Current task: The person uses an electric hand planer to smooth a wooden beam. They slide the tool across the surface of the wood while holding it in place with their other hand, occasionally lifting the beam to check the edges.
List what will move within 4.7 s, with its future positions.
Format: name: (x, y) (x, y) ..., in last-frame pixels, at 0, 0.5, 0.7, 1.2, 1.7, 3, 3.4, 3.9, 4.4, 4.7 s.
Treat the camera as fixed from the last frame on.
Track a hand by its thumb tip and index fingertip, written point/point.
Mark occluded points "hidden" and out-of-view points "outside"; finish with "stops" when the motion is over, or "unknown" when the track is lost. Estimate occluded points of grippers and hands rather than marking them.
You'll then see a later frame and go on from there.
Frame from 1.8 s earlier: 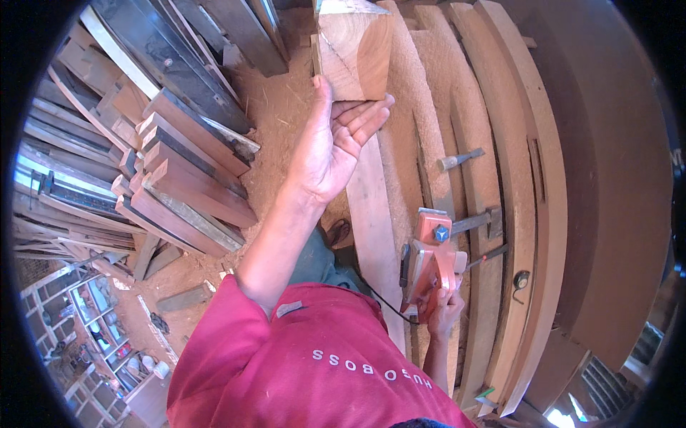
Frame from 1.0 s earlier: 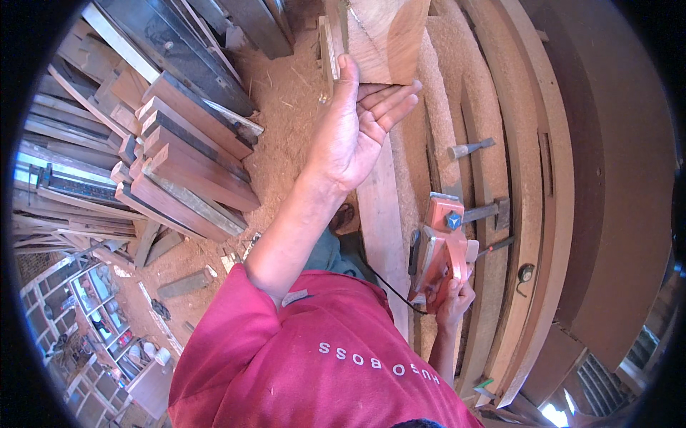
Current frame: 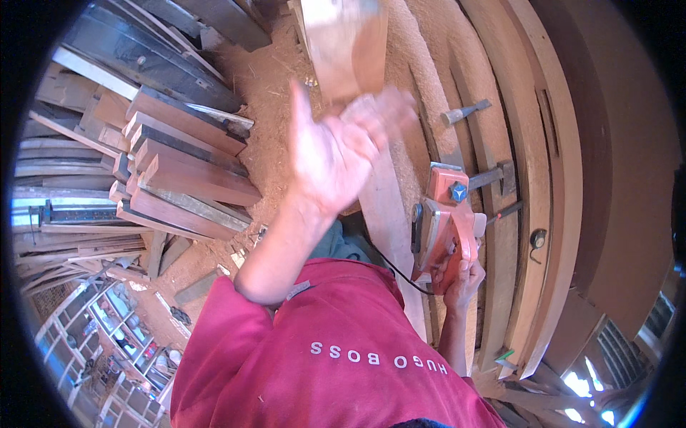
orange electric hand planer: (447, 227) (407, 194) (380, 183) (370, 181) (346, 64) (350, 83) (328, 14) outside outside (337, 37)
pale cracked wooden beam: (345, 43) (336, 90) (323, 48) stops
black power cord: (399, 273) (399, 273) hidden hidden hidden (349, 219) (339, 140) (332, 110) (326, 66) (260, 171)
left hand: (305, 78)/(375, 80) (339, 154)/(366, 162) (317, 141)/(333, 151) (307, 130)/(335, 142) (310, 135)/(336, 148) (342, 217)/(354, 208) (343, 114)/(329, 102) (342, 99)/(334, 89) (337, 101)/(333, 96) (242, 128)/(259, 153)
right hand: (467, 260)/(452, 258) (430, 224)/(414, 224) (398, 205)/(385, 218) (381, 208)/(373, 216) (353, 61)/(349, 68) (357, 94)/(351, 118) (332, 15)/(332, 34) outside outside (342, 34)/(347, 30)

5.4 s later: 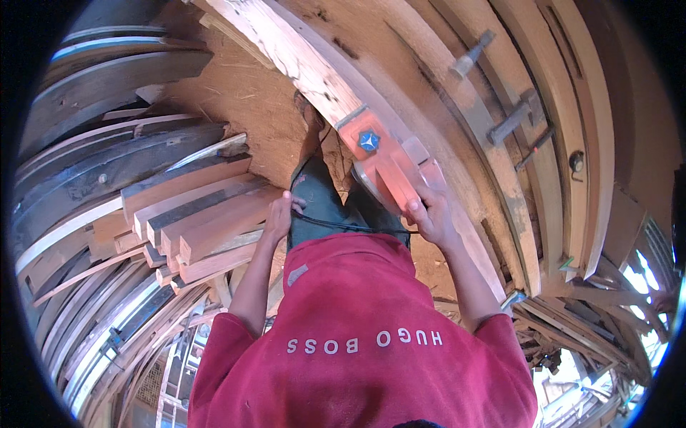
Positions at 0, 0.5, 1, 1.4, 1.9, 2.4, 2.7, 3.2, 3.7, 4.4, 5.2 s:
orange electric hand planer: (386, 168) (288, 49) outside outside outside (514, 250) (524, 271) (535, 260) (535, 264) stops
pale cracked wooden beam: (305, 70) (305, 70) (305, 70) (305, 70) (305, 70) (300, 18) (340, 84) outside outside outside outside
black power cord: (345, 226) (294, 171) (291, 83) (271, 63) (363, 163) (486, 335) stops
left hand: (285, 192)/(301, 204) (230, 155)/(255, 170) (300, 88)/(276, 68) (300, 89)/(295, 73) (276, 136)/(284, 116) (344, 114)/(329, 124) (381, 128)/(344, 124) (383, 248)/(401, 186) (242, 329)/(261, 299) (241, 320)/(263, 281) (243, 335)/(268, 296)
right hand: (407, 202)/(403, 196) (296, 65)/(307, 81) outside outside outside (533, 262)/(515, 271) (531, 284)/(521, 286) (543, 269)/(539, 263) (549, 275)/(539, 274) stops

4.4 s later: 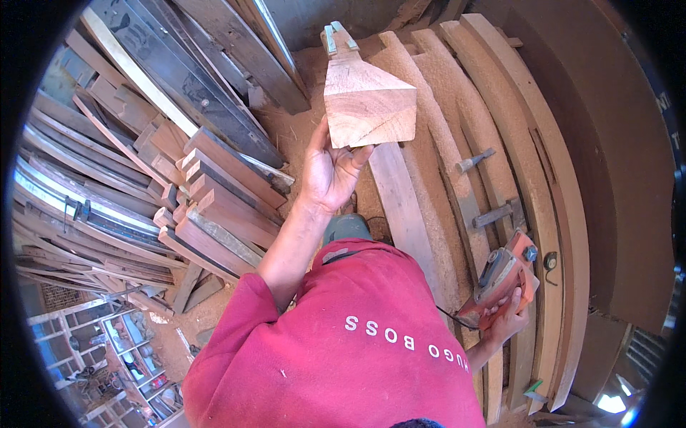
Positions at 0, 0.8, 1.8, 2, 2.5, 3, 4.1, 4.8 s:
orange electric hand planer: (503, 281) (504, 280) (500, 282) (501, 280) (504, 279) (505, 279) (456, 314) (416, 339)
pale cracked wooden beam: (364, 96) (369, 99) (365, 101) (358, 102) (354, 106) (353, 104) (411, 140) (392, 148)
left hand: (325, 121)/(354, 110) (324, 120)/(355, 110) (323, 122)/(352, 109) (322, 125)/(350, 112) (315, 129)/(341, 114) (312, 128)/(344, 113) (413, 228)/(385, 223) (396, 125)/(358, 116)
right hand: (520, 289)/(511, 292) (521, 287)/(512, 293) (517, 289)/(509, 293) (517, 290)/(509, 293) (515, 288)/(506, 294) (513, 288)/(506, 294) (453, 318)/(461, 316) (407, 354)/(413, 354)

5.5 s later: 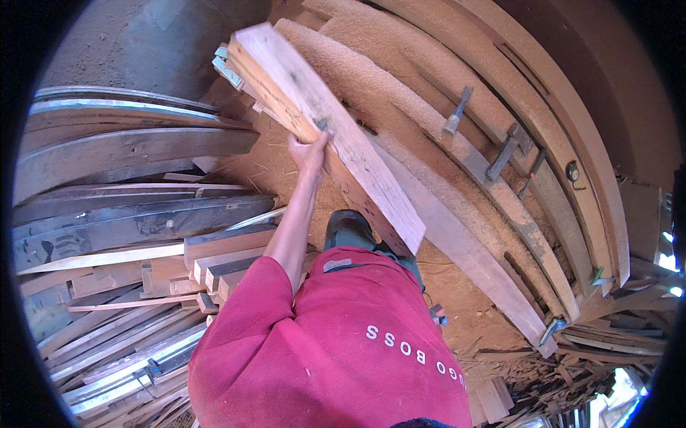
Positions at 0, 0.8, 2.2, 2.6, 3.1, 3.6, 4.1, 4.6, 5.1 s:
orange electric hand planer: (437, 315) (406, 319) (425, 320) (459, 324) (505, 286) (510, 252) (500, 237) stops
pale cracked wooden beam: (325, 134) (387, 178) (380, 170) (349, 147) (340, 135) (342, 140) (332, 131) (321, 112) (326, 110)
left hand: (328, 132)/(307, 126) (384, 196)/(418, 176) (398, 222)/(432, 199) (368, 186)/(393, 166) (360, 159)/(364, 139) (396, 202)/(409, 193) (369, 217)/(404, 187) (354, 206)/(393, 165) (356, 205)/(396, 167)
right hand: (448, 317)/(450, 317) (404, 332)/(401, 331) (428, 327)/(426, 330) (464, 334)/(460, 335) (511, 299)/(509, 300) (517, 265)/(519, 264) (509, 249)/(511, 248) stops

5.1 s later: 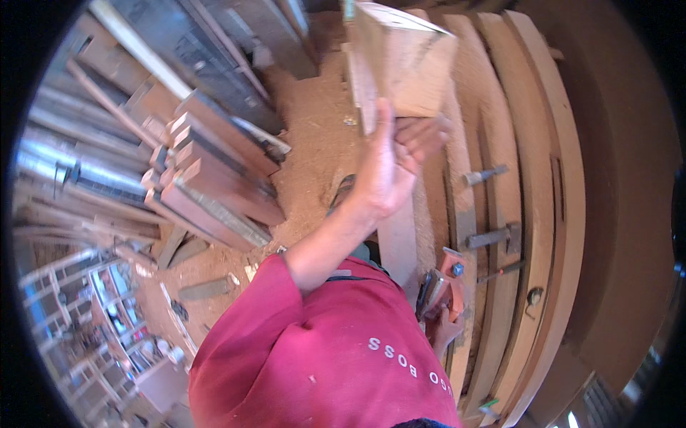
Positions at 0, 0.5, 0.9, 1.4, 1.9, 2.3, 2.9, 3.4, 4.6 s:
orange electric hand planer: (443, 287) (445, 290) (445, 290) (443, 288) (444, 285) (409, 238) (397, 231) (392, 146) (388, 192)
pale cracked wooden beam: (405, 59) (408, 53) (411, 57) (405, 64) (384, 142) (374, 146) (380, 125) stops
left hand: (379, 101)/(427, 113) (383, 99)/(433, 110) (380, 103)/(429, 115) (372, 107)/(421, 118) (369, 196)/(391, 196) (365, 218)/(361, 205) (365, 220)/(364, 188) (370, 223)/(366, 189) (349, 181)/(365, 190)
right hand: (445, 308)/(448, 308) (446, 307)/(450, 306) (448, 308)/(451, 308) (453, 305)/(453, 306) (452, 303)/(447, 306) (429, 261)/(411, 260) (404, 256)/(395, 262) (400, 153)/(396, 157) (396, 212)/(390, 215)

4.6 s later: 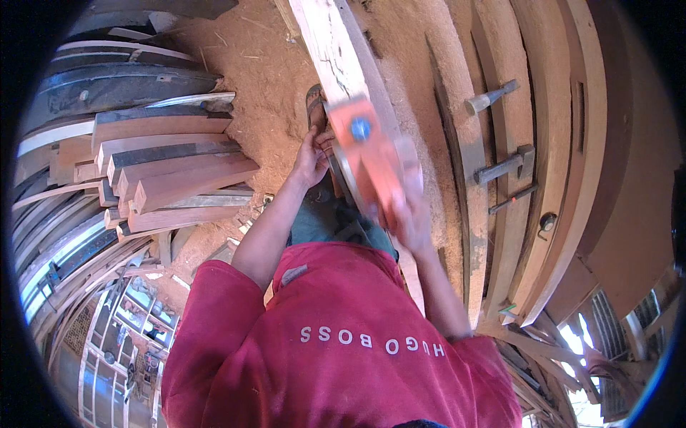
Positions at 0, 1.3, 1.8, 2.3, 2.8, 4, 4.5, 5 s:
orange electric hand planer: (372, 163) outside outside (316, 4) (420, 232) (461, 253) (456, 258) (456, 258)
pale cracked wooden beam: (334, 59) (334, 59) (334, 59) (334, 59) (342, 80) (404, 76) (415, 40) (423, 43)
left hand: (311, 128)/(335, 131) (318, 129)/(338, 137) (319, 136)/(345, 144) (313, 128)/(341, 134) (338, 151)/(358, 165) (344, 221)/(443, 164) (348, 237)/(459, 167) (354, 228)/(461, 160)
right hand: (392, 198)/(382, 188) outside unknown

